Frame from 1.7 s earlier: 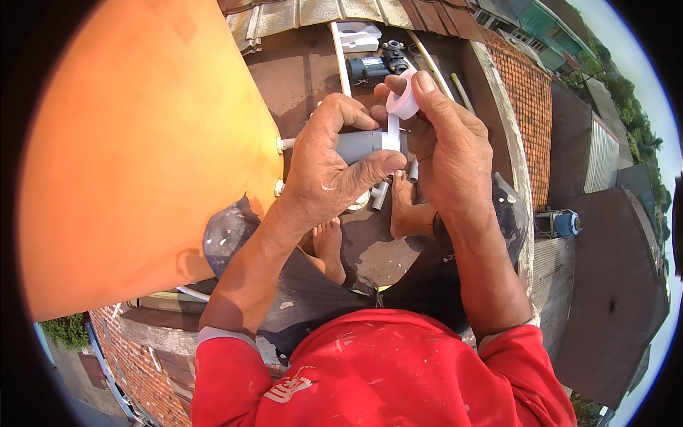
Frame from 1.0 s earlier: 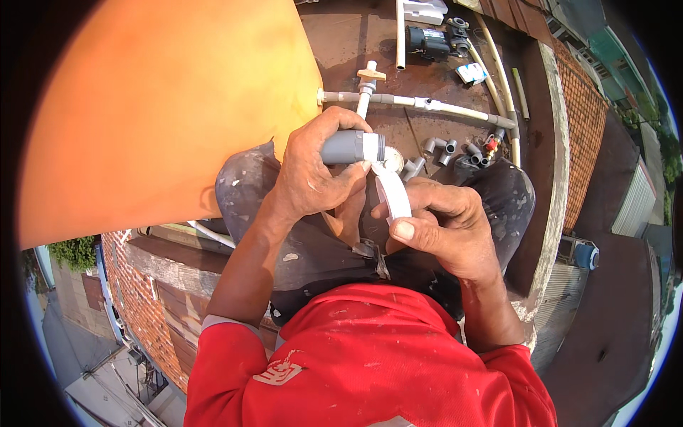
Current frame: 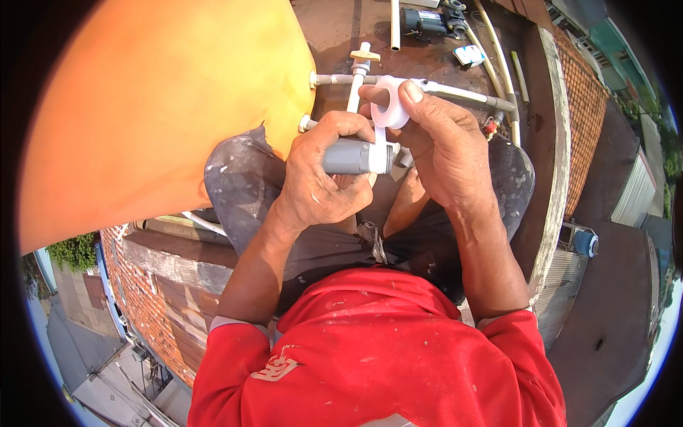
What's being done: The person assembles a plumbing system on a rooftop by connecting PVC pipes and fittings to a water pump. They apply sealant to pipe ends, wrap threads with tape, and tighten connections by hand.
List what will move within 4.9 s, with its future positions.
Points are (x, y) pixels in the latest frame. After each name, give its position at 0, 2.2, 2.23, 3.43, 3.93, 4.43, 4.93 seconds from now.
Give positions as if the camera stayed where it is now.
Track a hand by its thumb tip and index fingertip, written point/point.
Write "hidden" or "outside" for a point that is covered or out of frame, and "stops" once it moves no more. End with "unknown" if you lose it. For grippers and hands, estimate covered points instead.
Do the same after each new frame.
grey PVC threaded adapter: (356, 157) (351, 155) (351, 154) (348, 144) (360, 159) (358, 151) (374, 160)
roll of white thread seal tape: (390, 102) (384, 107) (384, 108) (379, 212) (385, 118) (395, 195) (398, 97)
left hand: (366, 171)/(372, 136) (358, 170)/(364, 132) (357, 168)/(363, 131) (364, 163)/(358, 126) (372, 171)/(368, 139) (375, 169)/(367, 132) (376, 178)/(380, 132)
right hand: (402, 92)/(377, 98) (396, 91)/(371, 104) (396, 94)/(371, 111) (378, 244)/(370, 219) (392, 107)/(375, 122) (395, 228)/(375, 200) (398, 106)/(383, 93)

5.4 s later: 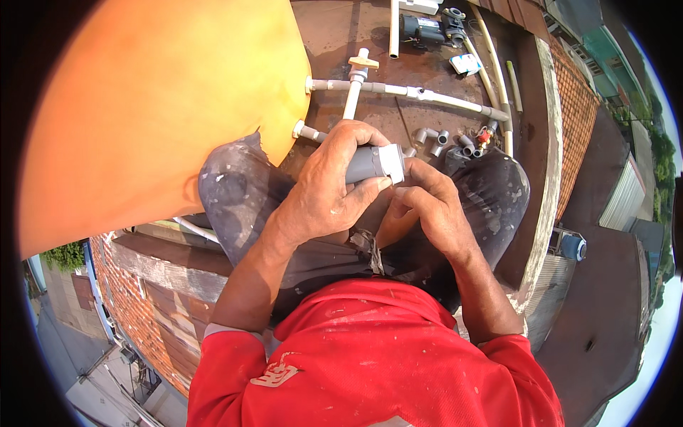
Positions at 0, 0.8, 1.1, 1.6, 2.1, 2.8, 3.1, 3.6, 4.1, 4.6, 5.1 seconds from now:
grey PVC threaded adapter: (371, 163) (378, 178) (360, 154) (379, 173) (351, 152) (358, 163) (358, 162) (361, 165) (364, 166) (367, 173) (354, 159)
roll of white thread seal tape: (406, 120) (404, 131) (386, 192) (413, 122) (382, 209) (385, 143) (398, 204) (389, 138) (397, 183) (394, 131) (390, 201)
left hand: (378, 182)/(382, 145) (382, 191)/(385, 159) (368, 172)/(365, 136) (386, 191)/(386, 153) (360, 169)/(359, 134) (364, 178)/(371, 143) (366, 179)/(374, 144) (366, 176)/(380, 143) (372, 181)/(383, 147) (372, 184)/(384, 154) (360, 168)/(378, 141)
right hand: (399, 184)/(388, 181) (411, 115)/(389, 126) (385, 208)/(377, 200) (421, 130)/(397, 117) (386, 229)/(377, 217) (396, 172)/(379, 168) (399, 235)/(388, 213) (400, 151)/(385, 156) (400, 208)/(394, 182) (392, 114)/(383, 130) (390, 229)/(385, 210)

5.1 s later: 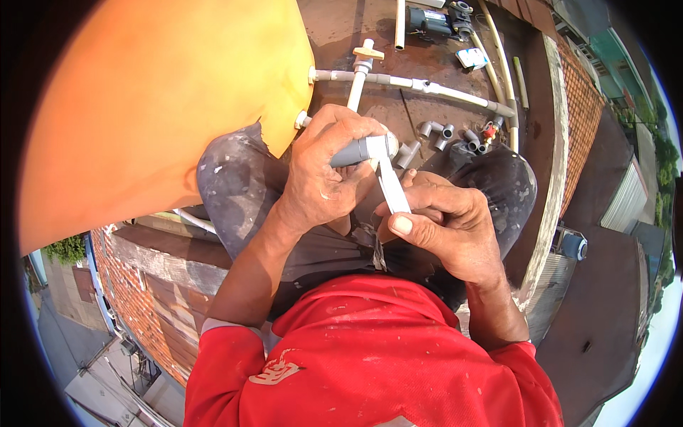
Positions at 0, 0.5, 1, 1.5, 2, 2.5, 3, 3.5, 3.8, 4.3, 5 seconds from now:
grey PVC threaded adapter: (357, 151) (372, 160) (347, 139) (369, 156) (345, 137) (371, 154) (355, 144) (369, 159) (366, 158) (359, 142) (371, 155)
roll of white thread seal tape: (394, 195) (400, 107) (378, 196) (398, 102) (385, 175) (399, 101) (390, 187) (408, 112) (397, 117) (394, 191) (398, 132)
left hand: (363, 161)/(382, 133) (377, 175)/(384, 139) (353, 152)/(362, 123) (375, 171)/(370, 134) (357, 150)/(363, 121) (377, 172)/(374, 128) (364, 158)/(373, 125) (377, 174)/(384, 142) (371, 171)/(378, 140) (371, 155)/(376, 126) (377, 166)/(383, 136)
right hand: (393, 224)/(389, 205) (402, 90)/(386, 103) (378, 220)/(376, 204) (397, 107)/(381, 100) (386, 192)/(381, 183) (406, 101)/(387, 106) (388, 206)/(383, 192) (406, 116)/(389, 115) (403, 109)/(384, 128) (395, 213)/(390, 198) (406, 141)/(395, 153)

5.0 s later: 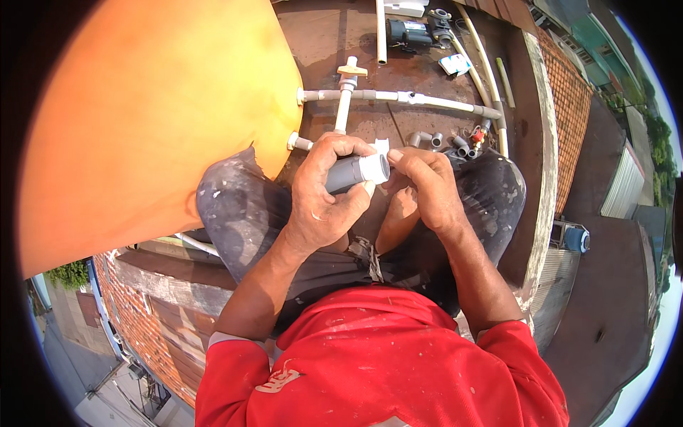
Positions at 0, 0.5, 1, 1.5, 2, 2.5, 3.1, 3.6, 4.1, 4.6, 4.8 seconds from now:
grey PVC threaded adapter: (355, 172) (345, 159) (362, 173) (355, 160) (358, 166) (388, 166) (432, 64) (441, 73) (440, 60) (442, 49) (442, 49)
roll of white thread seal tape: (381, 147) (381, 183) (386, 124) (394, 193) (380, 134) (422, 154) (500, 156) (479, 160) (461, 163) stops
left hand: (362, 182)/(365, 153) (358, 168)/(351, 140) (374, 185)/(360, 134) (366, 177)/(362, 143) (373, 183)/(365, 144) (401, 184)/(399, 150) (444, 63)/(435, 51) (447, 71)/(439, 65) (446, 53)/(441, 55) (442, 42)/(444, 48) (441, 43)/(446, 49)
right hand: (389, 155)/(380, 167) (387, 206)/(379, 196) (388, 107)/(372, 122) (395, 214)/(386, 201) (395, 133)/(374, 147) (414, 171)/(420, 164) (493, 164)/(496, 161) (450, 140)/(459, 133) (441, 63)/(448, 65) (442, 52)/(446, 59) (447, 50)/(441, 57)

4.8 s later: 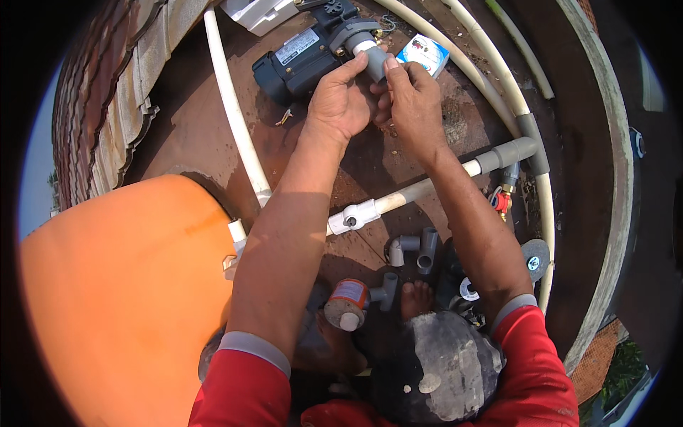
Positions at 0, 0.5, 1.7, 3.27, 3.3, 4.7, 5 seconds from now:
left hand: (362, 52)/(386, 51) (365, 49)/(384, 54) (327, 38)/(327, 37) (314, 29)/(318, 35) (315, 30)/(319, 36) (314, 31)/(316, 38) (313, 32)/(314, 36)
right hand: (382, 63)/(384, 75) (387, 59)/(377, 76) (372, 56)/(382, 64) (354, 62)/(383, 67) (354, 66)/(387, 66) (367, 47)/(368, 68) (370, 55)/(383, 62)

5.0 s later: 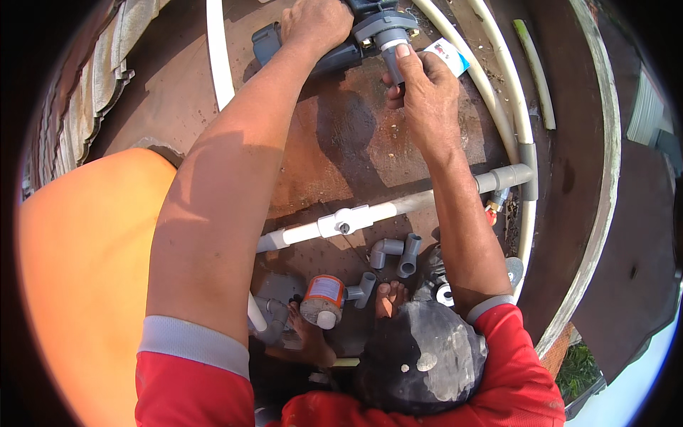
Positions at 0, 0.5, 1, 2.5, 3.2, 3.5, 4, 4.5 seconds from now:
grey PVC threaded adapter: (395, 58) (396, 58) (401, 58) (414, 59) (404, 298) (364, 372) outside outside
roll of white thread seal tape: (446, 295) (446, 295) (446, 295) (446, 295) (446, 295) (446, 294) (476, 377) outside
left hand: (330, 8)/(327, 12) (326, 1)/outside (327, 1)/outside (343, 81)/(336, 65) (388, 314)/(416, 269) (356, 384)/(378, 351) outside outside
right hand: (398, 53)/(405, 61) (407, 53)/(398, 59) (415, 56)/(414, 51) (402, 51)/(416, 40) (485, 278)/(483, 244) (451, 288)/(454, 279) (469, 368)/(471, 351) outside

